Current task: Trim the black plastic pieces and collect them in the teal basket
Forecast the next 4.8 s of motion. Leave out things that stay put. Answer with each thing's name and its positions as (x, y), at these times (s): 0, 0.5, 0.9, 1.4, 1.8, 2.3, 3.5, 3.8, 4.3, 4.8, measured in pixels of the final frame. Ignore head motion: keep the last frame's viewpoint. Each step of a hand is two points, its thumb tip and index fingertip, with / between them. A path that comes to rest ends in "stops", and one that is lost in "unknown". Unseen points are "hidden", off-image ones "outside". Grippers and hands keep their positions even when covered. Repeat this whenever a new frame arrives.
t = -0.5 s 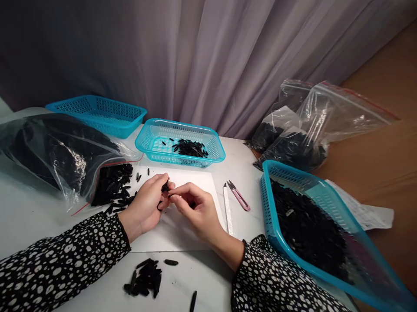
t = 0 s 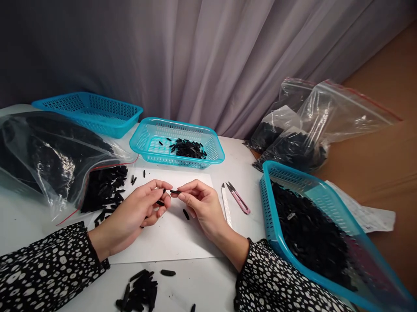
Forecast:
handful of black plastic pieces: (160, 203) (157, 209) (160, 206) (159, 209) (159, 211) (156, 207) hidden hidden hidden (153, 215)
small black plastic piece: hidden hidden hidden hidden hidden hidden (177, 194) (178, 193) (194, 199) hidden
left hand: (165, 190)/(171, 190) (171, 186)/(170, 190) (169, 192)/(169, 188) (171, 193)/(170, 191) (173, 193)/(171, 190) (169, 185)/(170, 187) (170, 199)/(176, 187) (171, 188)/(172, 192) stops
right hand: (177, 193)/(180, 193) (177, 194)/(180, 195) (180, 190)/(183, 194) (185, 187)/(178, 186) (176, 196)/(175, 197) (183, 187)/(185, 196) (180, 191)/(180, 196) (183, 190)/(182, 196) (194, 182)/(192, 193) (177, 196)/(173, 197)

